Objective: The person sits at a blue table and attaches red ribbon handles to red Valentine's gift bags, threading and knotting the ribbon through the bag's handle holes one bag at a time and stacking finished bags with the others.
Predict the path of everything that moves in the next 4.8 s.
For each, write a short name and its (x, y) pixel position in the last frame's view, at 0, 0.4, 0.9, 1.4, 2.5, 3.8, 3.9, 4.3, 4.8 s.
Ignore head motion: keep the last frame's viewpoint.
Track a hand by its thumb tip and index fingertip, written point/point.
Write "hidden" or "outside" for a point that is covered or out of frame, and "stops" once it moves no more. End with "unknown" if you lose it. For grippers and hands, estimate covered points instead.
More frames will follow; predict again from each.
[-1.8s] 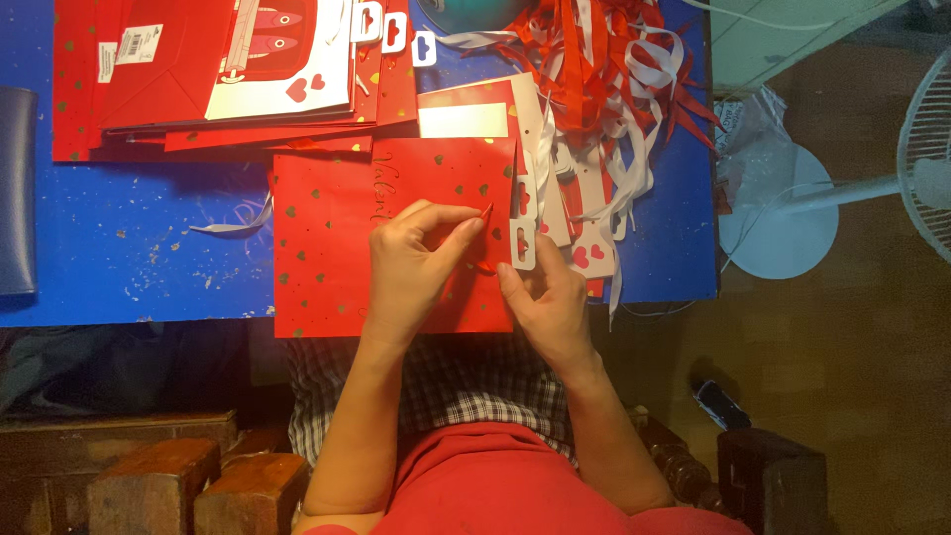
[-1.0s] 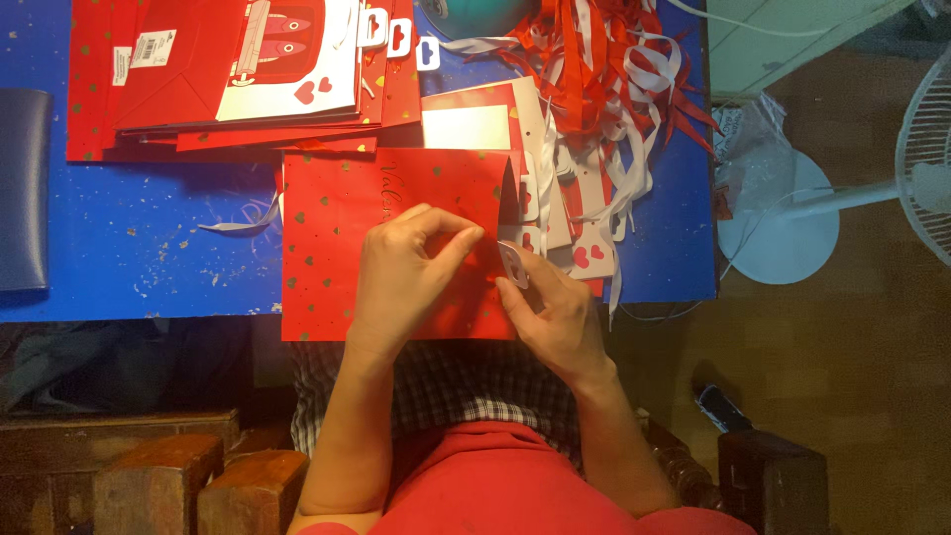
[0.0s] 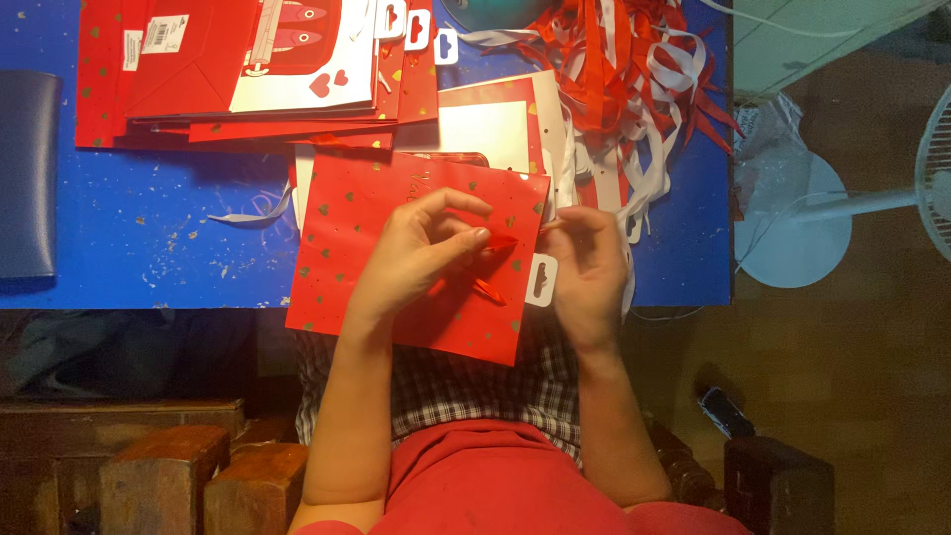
red Valentine's gift bag with gold hearts: (416, 256) (416, 255) (419, 258) (425, 259) (422, 253) (401, 247) stops
red ribbon handle: (487, 259) (487, 257) (446, 247) (479, 245) (508, 266) (486, 258) (477, 256) (473, 215) (466, 229)
left hand: (483, 233)/(488, 213) (482, 233)/(482, 213) (408, 222)/(411, 209) (434, 229)/(455, 214) (475, 245)/(496, 237) (453, 289)/(444, 216) (436, 288)/(426, 213) (453, 288)/(444, 207) (440, 282)/(423, 206)
right hand: (552, 237)/(564, 215) (547, 248)/(556, 226) (547, 256)/(553, 241) (608, 227)/(615, 224) (556, 252)/(560, 239) (484, 306)/(453, 307) (482, 310)/(453, 299) (507, 352)/(507, 240) (534, 307)/(519, 275)

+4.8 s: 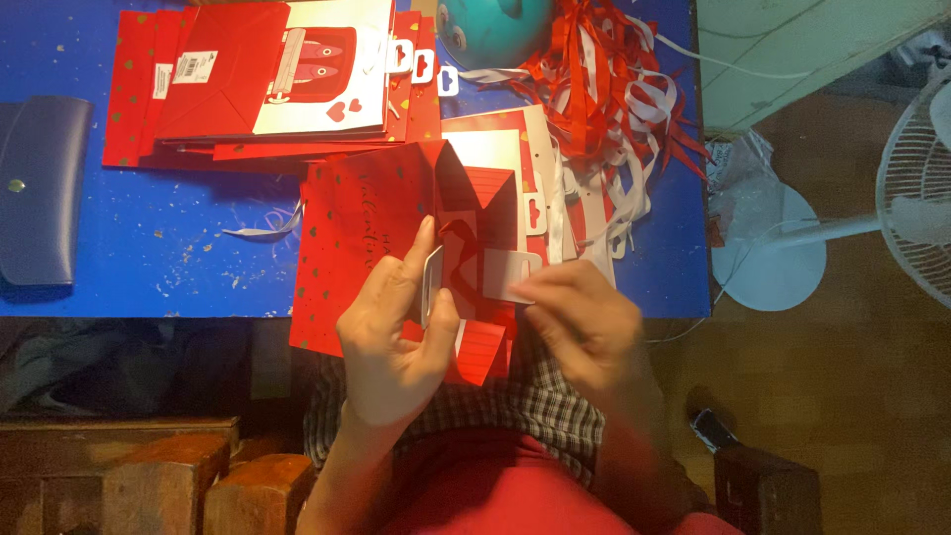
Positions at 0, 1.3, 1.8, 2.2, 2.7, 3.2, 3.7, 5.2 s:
red Valentine's gift bag with gold hearts: (401, 256) (404, 264) (401, 263) (403, 266) (401, 256) (351, 241) (321, 110) (321, 110)
red ribbon handle: (464, 245) (507, 221) (526, 227) (484, 286) (447, 219) (433, 168) (417, 113) (417, 113)
left hand: (440, 292)/(426, 219) (434, 299)/(417, 229) (436, 295)/(422, 223) (439, 310)/(431, 236) (430, 287)/(407, 220) (451, 315)/(455, 292) (498, 266)/(500, 243) (522, 233)/(525, 237)
right hand: (528, 315)/(514, 285) (586, 285)/(580, 260) (594, 262)/(583, 233) (467, 323)/(460, 323) (519, 358)/(550, 235) (505, 255)/(504, 204) (580, 183)/(572, 165) (570, 234)/(557, 223)

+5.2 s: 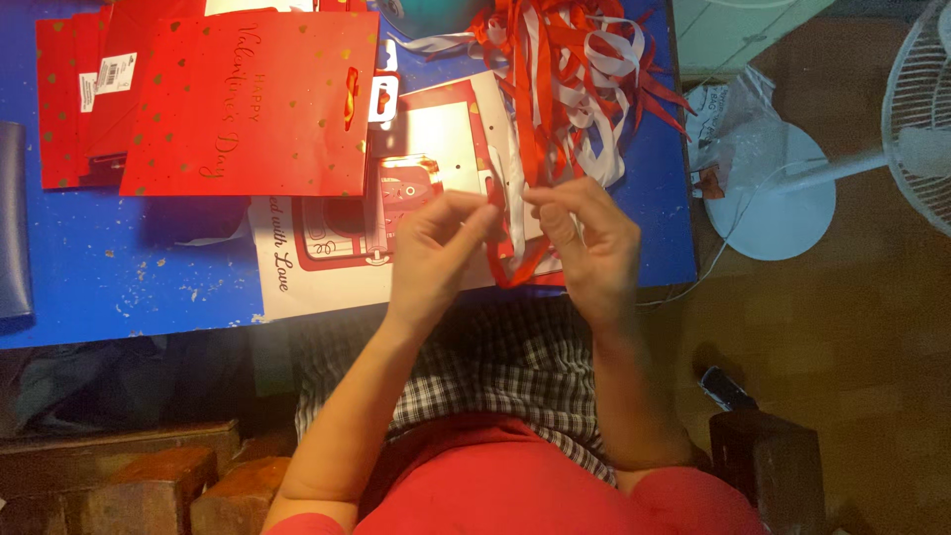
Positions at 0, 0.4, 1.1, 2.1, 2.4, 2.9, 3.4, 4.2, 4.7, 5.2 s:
white gift bag with jar picture: (371, 215) (371, 215) (367, 221) (372, 222) (376, 221) (378, 221) (378, 221) (396, 249) stops
red ribbon handle: (513, 276) (525, 254) (481, 241) (473, 243) (460, 242) (446, 229) (396, 221) (403, 256) (338, 290) (312, 328)
left hand: (490, 212)/(495, 216) (487, 238)/(465, 219) (461, 253)/(445, 215) (449, 246)/(452, 242) (449, 247)/(446, 231) (445, 235)/(445, 220) (403, 222)/(407, 206) (410, 260)/(424, 249) (355, 299)/(368, 278) (261, 300)/(282, 287)
right hand: (538, 208)/(525, 198) (555, 200)/(539, 195) (495, 222)/(500, 215) (481, 247)/(481, 233) (490, 250)/(483, 224) (492, 248)/(484, 219) (492, 241)/(482, 219) (504, 285)/(500, 260) (507, 287)/(510, 271) (508, 285)/(512, 271)

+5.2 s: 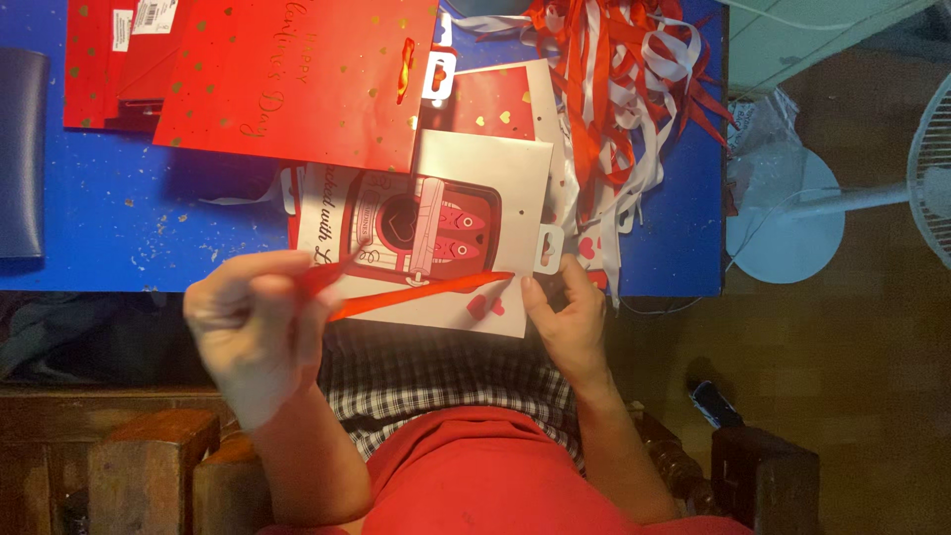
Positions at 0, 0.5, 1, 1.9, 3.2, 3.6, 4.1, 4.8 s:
red ribbon handle: (334, 302) (466, 279) (471, 282) (484, 254) (469, 256) stops
left hand: (286, 267)/(309, 257) (488, 235)/(490, 211) (489, 225)/(487, 215) (506, 215)/(493, 207) (507, 207)/(501, 204) (491, 210)/(495, 194) (481, 208)/(487, 190) (488, 212)/(491, 192)
right hand: (526, 280)/(532, 265) (527, 286)/(541, 273) (525, 286)/(539, 270) (519, 292)/(536, 275) (527, 238)/(529, 220) (534, 240)/(531, 213) (531, 242)/(532, 209) (525, 234)/(545, 202)

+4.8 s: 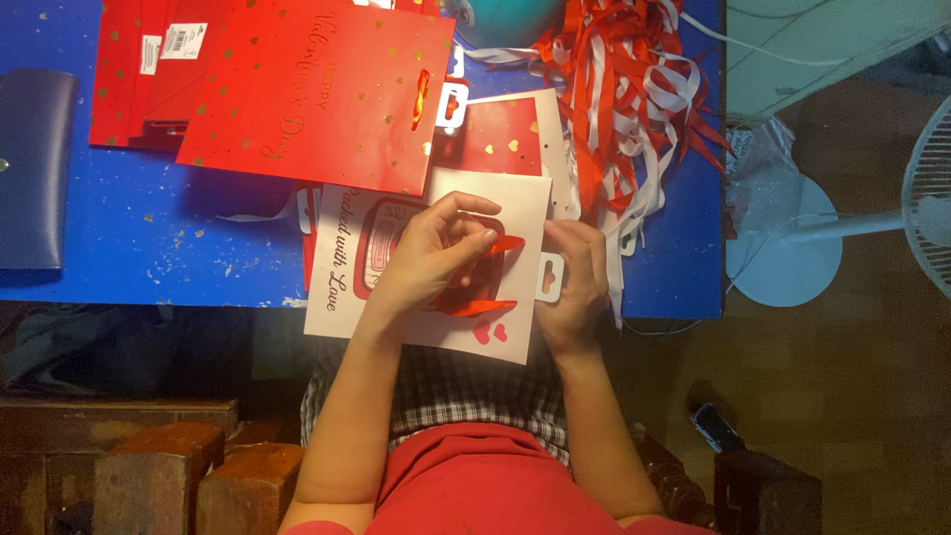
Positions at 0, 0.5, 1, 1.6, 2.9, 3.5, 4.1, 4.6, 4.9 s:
white gift bag with jar picture: (428, 260) (428, 260) (428, 260) (432, 267) (421, 258) (418, 279) (430, 300) (458, 296) (432, 236)
red ribbon handle: (475, 273) (477, 272) (490, 290) (490, 259) (528, 263) (525, 286) (521, 315) hidden hidden
left hand: (493, 233)/(497, 213) (503, 235)/(507, 219) (506, 256)/(515, 235) (466, 242)/(483, 223) (512, 283)/(510, 227) (485, 327)/(488, 260) (519, 365)/(536, 327) (514, 462)/(515, 463) (533, 295)/(528, 259)
right hand: (530, 255)/(550, 224) (550, 243)/(561, 233) (528, 260)/(552, 216) (570, 242)/(571, 236) (578, 266)/(563, 270) (493, 361)/(484, 350) (528, 314)/(553, 267) (583, 291)/(570, 269) (538, 291)/(528, 258)

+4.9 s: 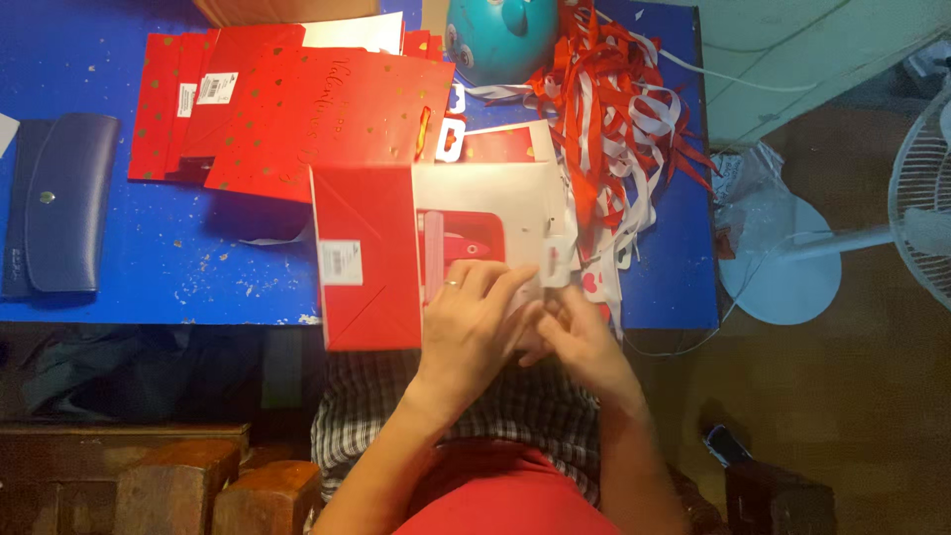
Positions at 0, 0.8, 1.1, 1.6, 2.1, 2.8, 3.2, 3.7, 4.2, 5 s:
white gift bag with jar picture: (438, 257) (422, 239) stops
red ribbon handle: hidden hidden (606, 226) (608, 228) (576, 234) (568, 239) (573, 240) (565, 263) (493, 280) (486, 290)
left hand: (536, 309)/(529, 274) (531, 292)/(519, 244) (521, 290)/(511, 242) (486, 271)/(484, 233) (480, 272)/(483, 247) (487, 275)/(490, 251) (484, 281)/(495, 260) (467, 257)/(466, 228) (485, 285)/(487, 276) (484, 291)/(493, 285)
right hand: (541, 309)/(530, 278) (597, 246)/(604, 225) (590, 235)/(603, 225) (615, 237)/(616, 228) (529, 278)/(524, 264) (509, 284)/(503, 273) (509, 289)/(511, 279) (514, 276)/(515, 267) (521, 278)/(527, 259) (516, 279)/(524, 249)

